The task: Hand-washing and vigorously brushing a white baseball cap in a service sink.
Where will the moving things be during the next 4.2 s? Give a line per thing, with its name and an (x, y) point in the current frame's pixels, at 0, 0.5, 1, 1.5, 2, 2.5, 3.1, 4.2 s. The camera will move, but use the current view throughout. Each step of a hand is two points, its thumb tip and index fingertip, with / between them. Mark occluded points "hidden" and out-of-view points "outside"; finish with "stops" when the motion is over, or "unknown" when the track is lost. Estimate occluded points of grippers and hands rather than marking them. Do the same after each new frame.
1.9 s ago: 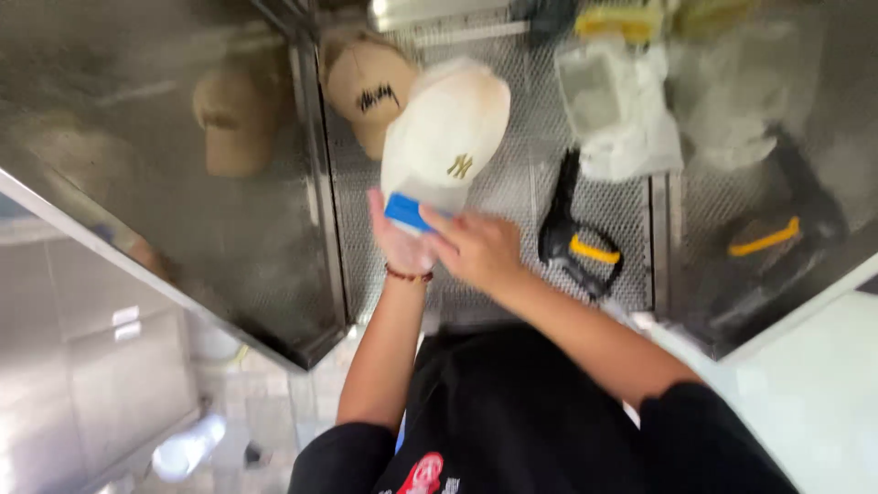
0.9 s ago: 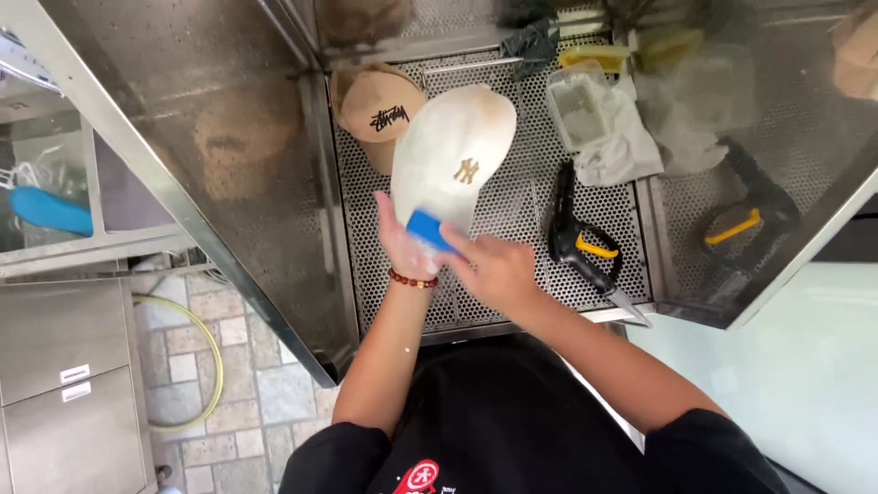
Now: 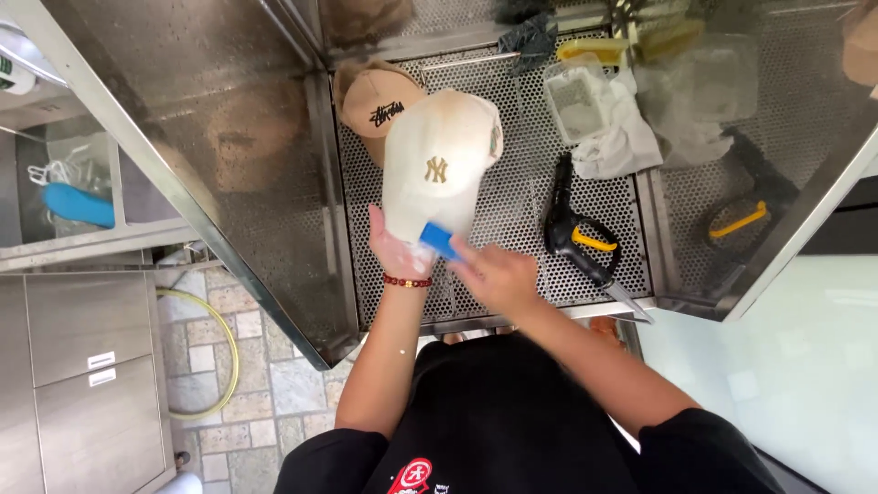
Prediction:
white baseball cap: (439, 165) (433, 172) (440, 178) (436, 185) (439, 191) (448, 203) (434, 224) (432, 227)
blue scrub brush with red handle: (444, 243) (457, 244) (455, 257) (481, 229) (470, 230) (451, 222) (440, 245) (463, 245)
left hand: (370, 205)/(408, 177) (371, 216)/(406, 182) (362, 221)/(407, 189) (359, 232)/(405, 194) (366, 239)/(406, 202) (389, 249)/(426, 213) (409, 270)/(424, 226) (390, 258)/(420, 226)
right hand: (452, 265)/(454, 238) (463, 261)/(467, 231) (460, 277)/(455, 261) (488, 250)/(487, 228) (470, 258)/(471, 235) (473, 234)/(476, 209) (463, 246)/(458, 228) (475, 237)/(465, 225)

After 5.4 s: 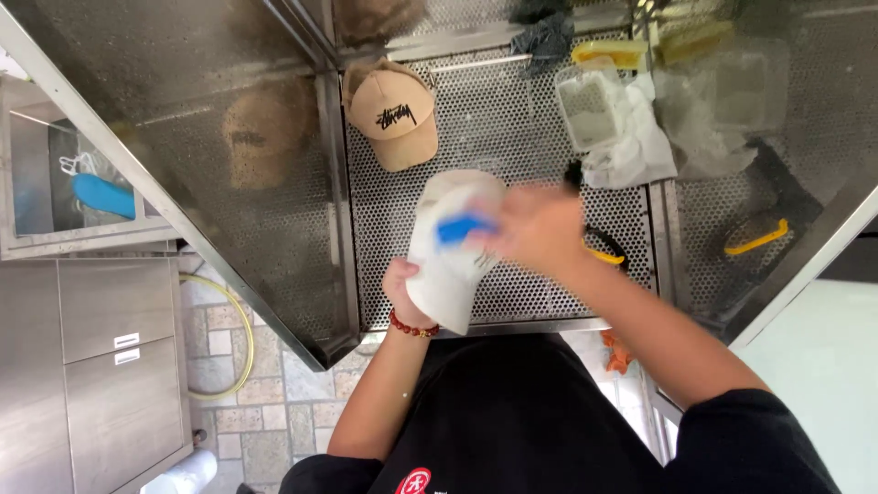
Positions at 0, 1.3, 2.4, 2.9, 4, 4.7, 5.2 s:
white baseball cap: (453, 247) (456, 247) (445, 201) (448, 190) (465, 188) (441, 178) (437, 169)
blue scrub brush with red handle: (469, 228) (464, 226) (447, 246) (439, 204) (453, 201) (443, 250) (448, 228)
left hand: (409, 264)/(451, 222) (419, 274)/(450, 225) (406, 205)/(438, 185) (412, 206)/(440, 188) (415, 198)/(442, 181) (398, 188)/(427, 166) (412, 202)/(435, 186)
right hand: (478, 227)/(481, 193) (465, 234)/(495, 204) (447, 253)/(470, 240) (440, 231)/(467, 231) (450, 224)/(477, 217) (443, 261)/(467, 252) (446, 251)/(468, 237)

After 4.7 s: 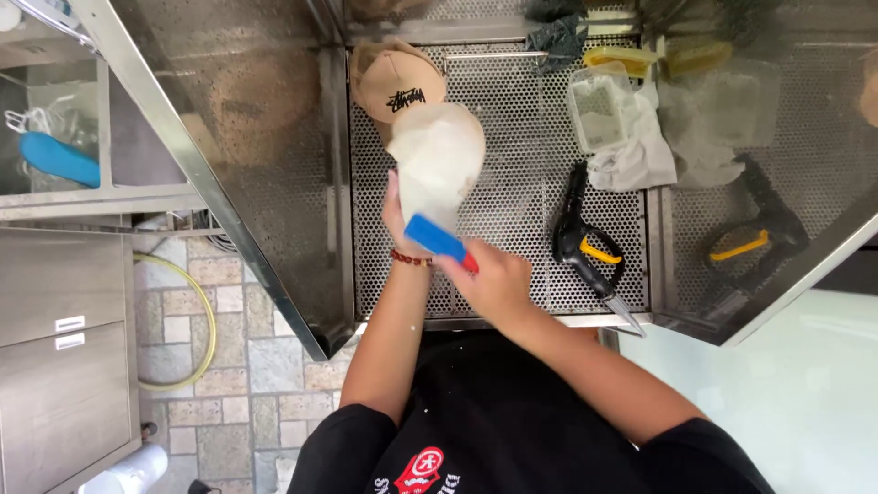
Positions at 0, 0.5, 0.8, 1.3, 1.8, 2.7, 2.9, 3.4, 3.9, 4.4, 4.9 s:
white baseball cap: (436, 165) (430, 155) (431, 158) (462, 175) (452, 148) (464, 134) (449, 135) (441, 123) (467, 137) (450, 162) (444, 181)
blue scrub brush with red handle: (440, 242) (446, 219) (441, 240) (451, 204) (483, 251) (441, 225) (455, 216) (467, 228) (449, 241) (485, 233) (464, 221)
left hand: (391, 174)/(422, 152) (403, 188)/(428, 172) (376, 173)/(411, 137) (403, 191)/(428, 169) (377, 178)/(415, 144) (369, 179)/(413, 143) (369, 183)/(409, 148) (355, 185)/(398, 143) (363, 190)/(409, 153) (356, 206)/(402, 166) (381, 229)/(414, 205)
right hand: (440, 253)/(464, 244) (444, 243)/(466, 229) (443, 256)/(468, 231) (455, 223)/(476, 209) (479, 268)/(505, 237) (456, 243)/(454, 210) (460, 249)/(459, 215) (462, 259)/(465, 224) (456, 260)/(452, 230) (483, 258)/(482, 232) (475, 240)/(472, 216)

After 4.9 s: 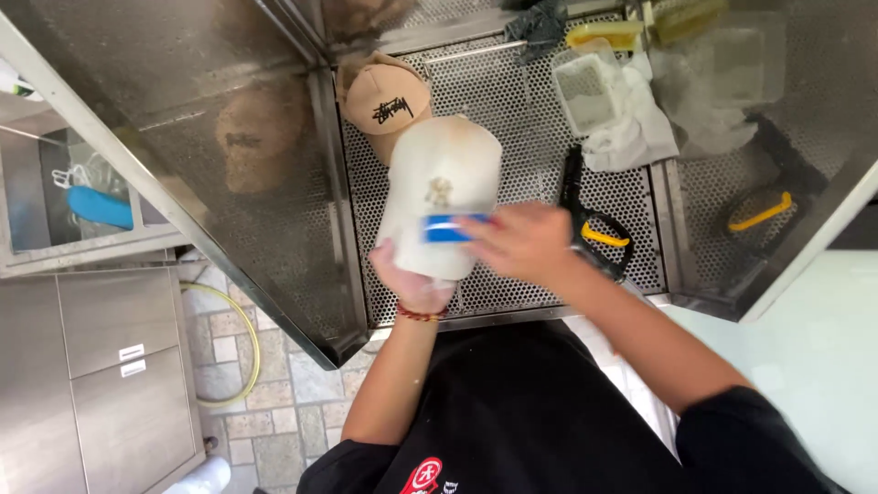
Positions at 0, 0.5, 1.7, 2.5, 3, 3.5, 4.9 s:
white baseball cap: (440, 192) (449, 218) (417, 292) (467, 252) (481, 238) (460, 213) (446, 253)
blue scrub brush with red handle: (456, 228) (512, 205) (483, 228) (569, 222) (536, 157) (511, 211) (561, 102)
left hand: (384, 245)/(415, 219) (357, 250)/(421, 213) (436, 248)/(454, 231) (435, 265)/(437, 252) (434, 248)/(436, 231) (426, 223)/(442, 212) (446, 267)/(449, 249)
right hand: (470, 246)/(462, 222) (514, 231)/(521, 201) (486, 251)/(489, 216) (538, 263)/(555, 259) (521, 205)/(525, 194) (494, 232)/(502, 236) (560, 112)/(569, 111)

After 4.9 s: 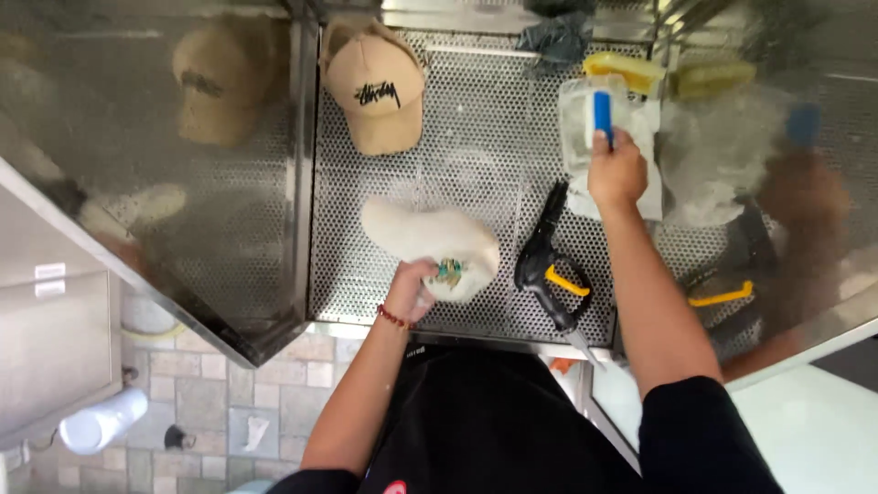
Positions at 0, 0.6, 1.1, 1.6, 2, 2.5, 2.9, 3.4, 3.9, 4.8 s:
white baseball cap: (436, 247) (442, 223) (427, 222) (424, 218) (416, 212) (417, 207) (397, 223) (402, 221) (412, 238) (398, 224)
blue scrub brush with red handle: (602, 121) (466, 248) (452, 251) (450, 254) (437, 241) (428, 245) (483, 228) (482, 212) (439, 262) (463, 222)
left hand: (433, 262)/(441, 243) (415, 227)/(459, 233) (395, 231)/(453, 219) (378, 225)/(444, 207) (385, 234)/(449, 213) (360, 233)/(450, 218) (348, 251)/(421, 204) (391, 260)/(431, 216) (361, 245)/(442, 218) (344, 234)/(426, 212)
right hand: (598, 133)/(607, 133) (475, 267)/(481, 236) (462, 273)/(472, 242) (457, 279)/(471, 249) (440, 271)/(463, 247) (426, 276)/(451, 239) (476, 250)/(502, 219) (493, 227)/(487, 206) (424, 272)/(481, 247) (461, 209)/(508, 225)

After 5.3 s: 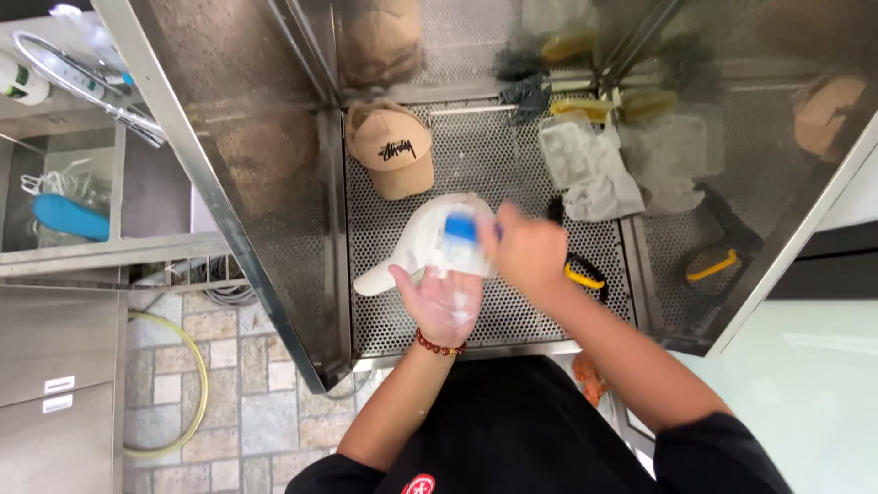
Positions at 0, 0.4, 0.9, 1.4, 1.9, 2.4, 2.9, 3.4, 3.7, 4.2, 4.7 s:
white baseball cap: (432, 242) (418, 236) (411, 231) (429, 243) (422, 241) (433, 246) (431, 248) (430, 251) (435, 263) (418, 267) (407, 271)
blue scrub brush with red handle: (469, 229) (458, 261) (478, 260) (489, 218) (472, 250) (453, 257) (482, 243) (483, 238) (475, 247) (486, 252) (483, 251)
left hand: (386, 265)/(455, 218) (390, 264)/(443, 227) (390, 246)/(429, 215) (423, 256)/(461, 223) (407, 252)/(452, 223) (460, 273)/(464, 259) (459, 277)/(470, 261) (418, 274)/(444, 240) (413, 274)/(444, 239) (397, 287)/(427, 245) (387, 309)/(408, 260)
right hand: (479, 219)/(505, 231) (466, 247)/(491, 256) (487, 247)/(508, 258) (499, 201)/(523, 223) (485, 233)/(505, 250) (471, 237)/(493, 242) (493, 218)/(514, 229) (493, 218)/(511, 232) (487, 229)/(508, 238) (504, 232)/(520, 243) (492, 228)/(510, 241)

